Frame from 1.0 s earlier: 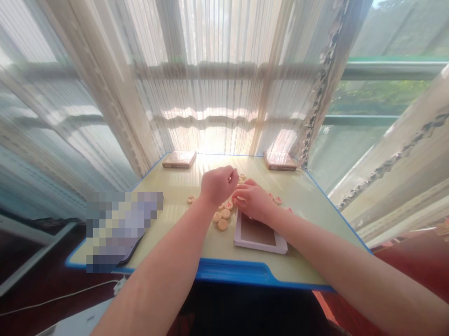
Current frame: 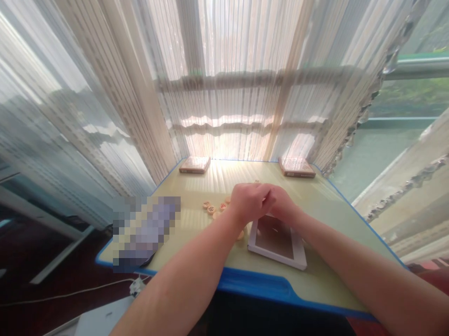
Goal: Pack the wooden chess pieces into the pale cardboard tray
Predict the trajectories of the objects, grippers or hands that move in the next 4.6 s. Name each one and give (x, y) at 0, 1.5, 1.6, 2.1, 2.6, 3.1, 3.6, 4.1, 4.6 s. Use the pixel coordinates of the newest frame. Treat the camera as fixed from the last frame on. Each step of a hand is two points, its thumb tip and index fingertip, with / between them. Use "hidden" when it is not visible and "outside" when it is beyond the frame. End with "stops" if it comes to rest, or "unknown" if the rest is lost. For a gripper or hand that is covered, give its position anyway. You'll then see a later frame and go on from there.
pale cardboard tray: (276, 239) (258, 228) (258, 226) (270, 228) stops
left hand: (271, 192)/(262, 203) (239, 204)/(242, 210) (239, 204)/(242, 209) (249, 203)/(251, 209) stops
right hand: (256, 198)/(254, 201) (266, 213)/(261, 212) (268, 217)/(259, 216) (276, 214)/(267, 214) (280, 216)/(270, 213) stops

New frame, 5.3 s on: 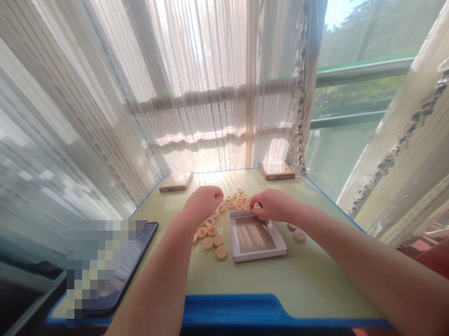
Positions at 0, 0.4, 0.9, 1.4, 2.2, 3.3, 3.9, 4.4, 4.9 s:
round wooden chess piece with dark character: hidden hidden hidden (224, 201) (258, 223) (262, 224) stops
left hand: (222, 198)/(222, 202) (210, 226)/(213, 218) (213, 218)/(217, 213) (224, 209)/(229, 201) (249, 226)/(258, 224) (259, 228)/(257, 230) (258, 227)/(266, 230) (261, 227)/(263, 224) (255, 221)/(256, 223)

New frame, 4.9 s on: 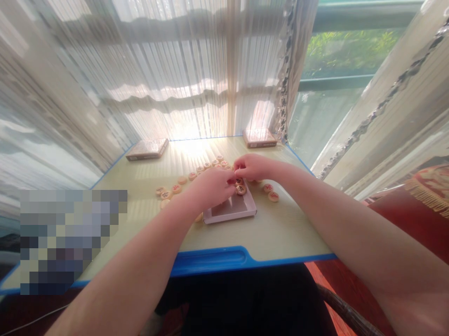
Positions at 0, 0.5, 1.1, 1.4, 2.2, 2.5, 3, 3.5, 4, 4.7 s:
left hand: (232, 186)/(234, 188) (230, 182)/(234, 185) (233, 183)/(231, 188) (232, 184)/(230, 190) (232, 183)/(229, 188) (232, 183)/(229, 187) (230, 184)/(227, 188) (233, 188)/(232, 191) (231, 187)/(232, 189) (187, 177)/(192, 173)

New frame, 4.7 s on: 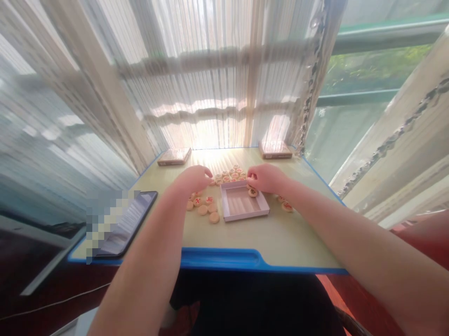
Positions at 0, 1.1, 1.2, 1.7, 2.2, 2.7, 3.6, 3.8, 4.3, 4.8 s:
round wooden chess piece with plain face: (203, 210) (203, 210) (203, 210) (203, 210) (203, 210) (205, 219) stops
round wooden chess piece: (212, 181) (211, 169) (211, 175) hidden hidden hidden hidden hidden hidden hidden
left hand: (207, 183)/(211, 179) (211, 170)/(211, 167) (210, 175)/(210, 173) (196, 182)/(195, 179) (202, 201)/(192, 202) (197, 206)/(195, 203) (202, 205)/(207, 197) (203, 203)/(205, 197) (198, 191)/(204, 187) (204, 183)/(211, 175)
right hand: (250, 180)/(251, 181) (249, 174)/(245, 169) (250, 174)/(245, 170) (250, 176)/(247, 174) (251, 173)/(249, 172) (250, 173)/(249, 173) (270, 152)/(267, 158) (277, 151)/(275, 157) (250, 164)/(249, 169) (214, 223)/(214, 223)

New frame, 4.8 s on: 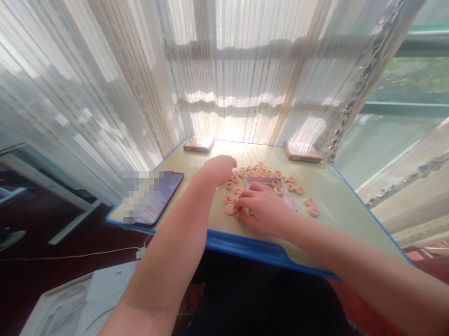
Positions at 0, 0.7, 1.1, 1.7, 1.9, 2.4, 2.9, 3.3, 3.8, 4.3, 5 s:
round wooden chess piece: (239, 210) (239, 210) (239, 210) (239, 213) (245, 198) (279, 185) stops
left hand: (228, 173)/(235, 167) (232, 177)/(236, 174) (235, 178)/(234, 172) (231, 169)/(233, 168) (237, 163)/(235, 165) (250, 164)/(247, 170) (250, 162)/(246, 171) (256, 160)/(246, 172) (254, 164)/(245, 173) (253, 164)/(246, 173) (246, 145)/(242, 163)
right hand: (239, 213)/(237, 213) (242, 194)/(236, 195) (240, 198)/(237, 202) (244, 217)/(238, 214) (247, 201)/(240, 198) (281, 186)/(282, 184) (275, 189)/(283, 189) (278, 190)/(277, 182) (280, 191)/(280, 188) (280, 191)/(279, 187) (283, 182)/(280, 179)

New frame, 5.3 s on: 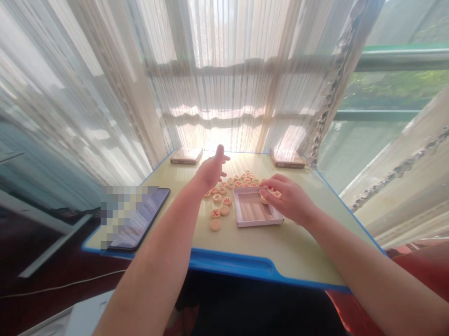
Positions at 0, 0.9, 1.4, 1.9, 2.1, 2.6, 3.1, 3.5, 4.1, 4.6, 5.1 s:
round wooden chess piece: (265, 198) (265, 198) (265, 198) (265, 198) (265, 198) (265, 198) (265, 198) (265, 198) (265, 198) (265, 198) (265, 209)
round wooden chess piece: hidden hidden hidden (240, 168) (258, 174) (266, 176) (277, 174) (265, 184) (265, 190) stops
left hand: (219, 145)/(230, 159) (206, 194)/(209, 188) (214, 195)/(212, 188) (243, 173)/(242, 169) (260, 175)/(256, 171) (270, 177)/(269, 179) (254, 177)/(252, 172) (256, 186)/(257, 187) (261, 192)/(262, 194) (261, 191)/(261, 195) (262, 192)/(256, 195)
right hand: (264, 191)/(259, 187) (264, 187)/(260, 192) (266, 187)/(263, 188) (264, 188)/(262, 187) (265, 187)/(263, 182) (266, 184)/(267, 174) (273, 179)/(272, 171) (266, 189)/(264, 181) (268, 189)/(265, 188) (267, 189)/(264, 187) (265, 206)/(263, 207)

